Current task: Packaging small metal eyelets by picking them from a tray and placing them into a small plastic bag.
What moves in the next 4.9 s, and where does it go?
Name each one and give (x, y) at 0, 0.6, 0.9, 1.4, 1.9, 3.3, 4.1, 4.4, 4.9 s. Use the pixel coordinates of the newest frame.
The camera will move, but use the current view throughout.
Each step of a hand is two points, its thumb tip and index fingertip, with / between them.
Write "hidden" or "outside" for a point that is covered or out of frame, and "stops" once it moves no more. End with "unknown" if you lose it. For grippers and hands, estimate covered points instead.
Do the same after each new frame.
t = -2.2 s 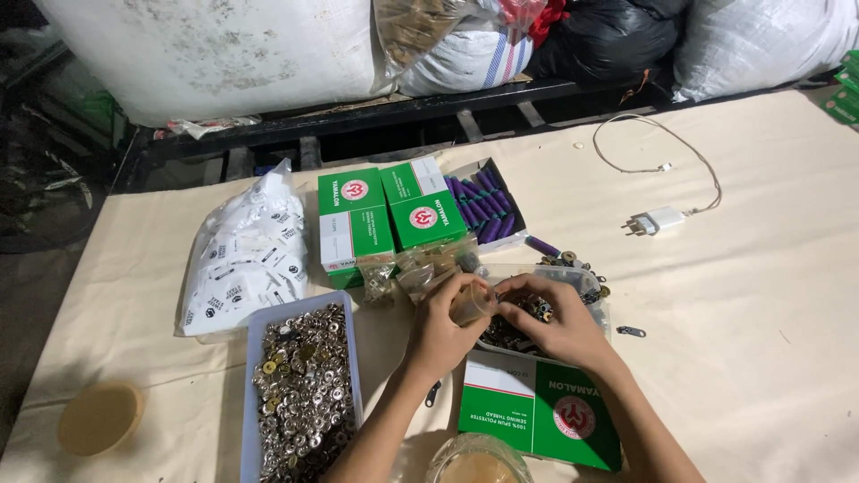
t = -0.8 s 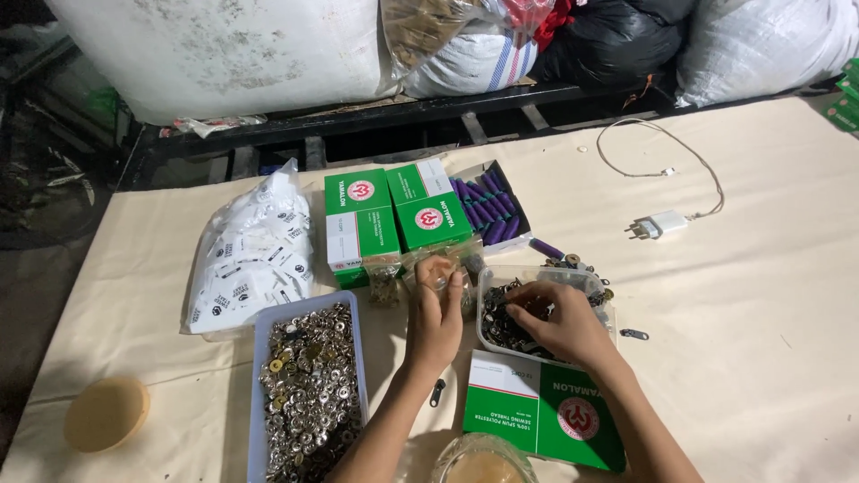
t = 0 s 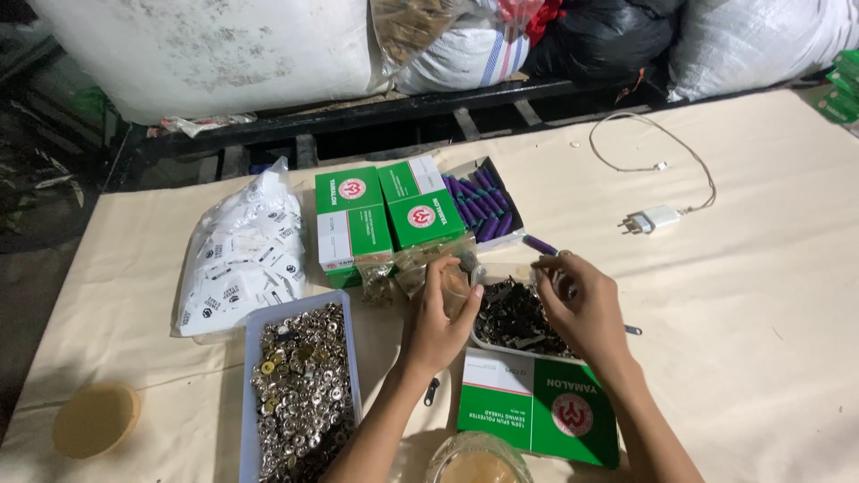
small clear plastic bag: (454, 284) (456, 290) (459, 295) (462, 297) (465, 299) (459, 294) (479, 315) stops
left hand: (478, 287)/(459, 265) (482, 292)/(468, 285) (490, 303)/(468, 286) (492, 308)/(469, 294) (495, 309)/(471, 294) (481, 291)/(471, 288) (495, 317)/(493, 299) (492, 312)/(494, 298) (493, 313)/(501, 303)
right hand: (537, 275)/(535, 267) (573, 310)/(558, 300) (572, 307)/(559, 300) (559, 309)/(547, 312) (530, 309)/(511, 312) (510, 295)/(506, 301) (510, 307)/(490, 298) (515, 311)/(491, 290) (504, 309)/(491, 299)

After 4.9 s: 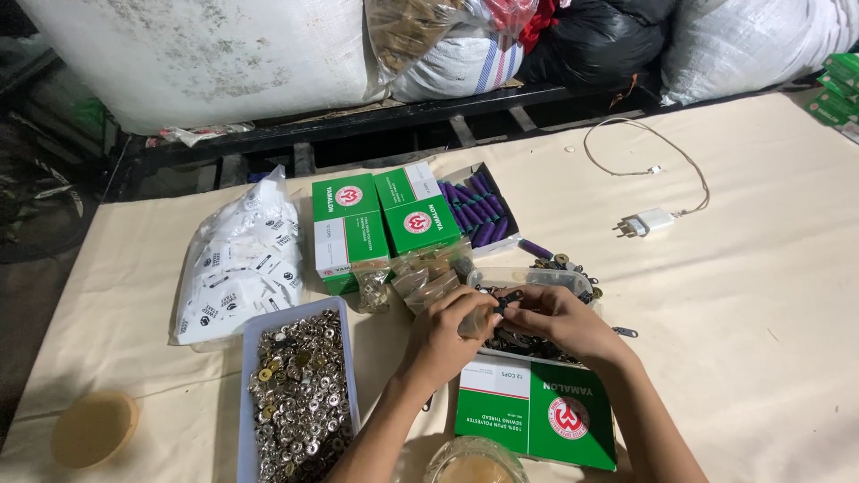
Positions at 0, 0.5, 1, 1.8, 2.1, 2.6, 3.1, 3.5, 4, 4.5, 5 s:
small clear plastic bag: (474, 319) (466, 311) (465, 306) (455, 291) (448, 288) (452, 293) (437, 286) (454, 294) (440, 283) (445, 281) (448, 281)
left hand: (488, 316)/(496, 306) (480, 300)/(484, 298) (483, 298)/(482, 291) (482, 297)/(464, 277) (476, 290)/(449, 263) (477, 293)/(466, 279) (458, 286)/(450, 279) (478, 295)/(464, 278) (460, 280)/(458, 271) (458, 282)/(451, 255) (457, 281)/(456, 256)
right hand: (499, 311)/(486, 302) (505, 292)/(485, 297) (510, 294)/(502, 284) (488, 333)/(484, 292) (500, 322)/(492, 299) (514, 305)/(502, 288) (513, 309)/(501, 295) (486, 335)/(497, 288) (527, 303)/(510, 290) (536, 296)/(520, 276) (527, 299)/(522, 278)

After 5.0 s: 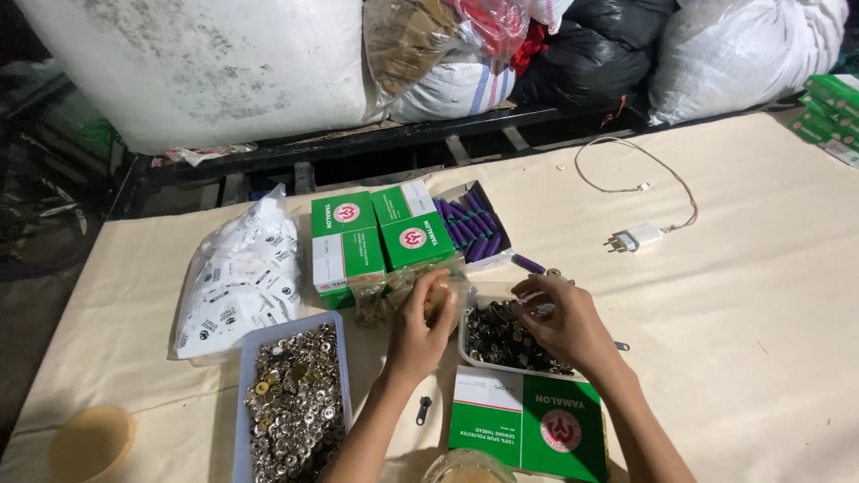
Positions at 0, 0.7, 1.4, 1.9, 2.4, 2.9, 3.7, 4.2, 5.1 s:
left hand: (451, 296)/(450, 271) (459, 298)/(441, 266) (437, 288)/(445, 278) (450, 296)/(450, 278) (458, 297)/(450, 273) (457, 294)/(445, 265) (458, 290)/(445, 261) (463, 295)/(448, 266) (442, 286)/(449, 290)
right hand: (519, 313)/(514, 292) (496, 327)/(490, 314) (517, 336)/(513, 338) (517, 348)/(509, 341) (526, 328)/(518, 321) (487, 347)/(486, 348) (481, 360)/(479, 311) (491, 326)/(486, 307) (519, 322)/(501, 301)

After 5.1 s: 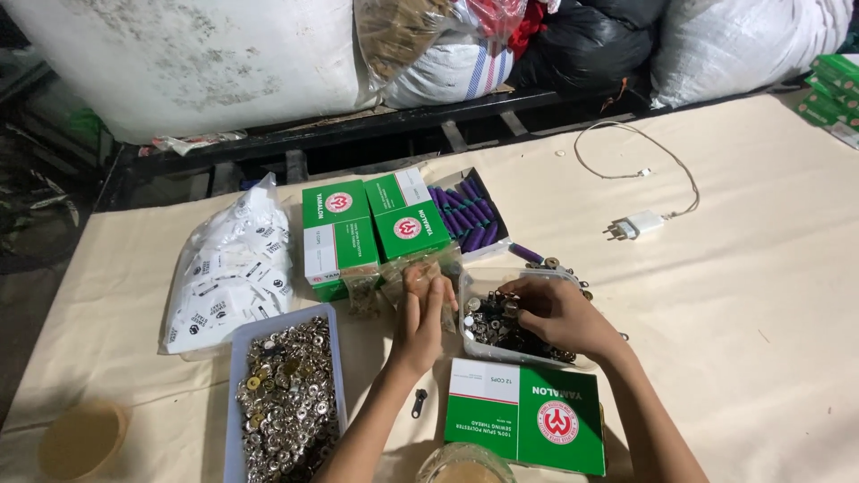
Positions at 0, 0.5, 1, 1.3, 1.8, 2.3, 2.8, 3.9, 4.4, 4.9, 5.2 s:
small clear plastic bag: (424, 283) (428, 279) (449, 295) (458, 303) (452, 292) (428, 286) (443, 288) (433, 284) (439, 288) (444, 290) (453, 296)
left hand: (435, 278)/(443, 282) (440, 284)/(438, 273) (474, 300)/(456, 280) (473, 305)/(475, 281) (469, 292)/(466, 273) (446, 282)/(434, 275) (461, 288)/(446, 272) (453, 282)/(435, 268) (462, 286)/(444, 270) (466, 293)/(448, 276) (475, 308)/(458, 280)
right hand: (514, 314)/(496, 293) (490, 305)/(483, 295) (503, 288)/(495, 278) (509, 282)/(502, 272) (501, 280)/(490, 268) (514, 323)/(506, 311) (506, 296)/(500, 281) (544, 313)/(534, 309) (514, 299)/(499, 290) (496, 329)/(492, 317) (501, 312)/(497, 299)

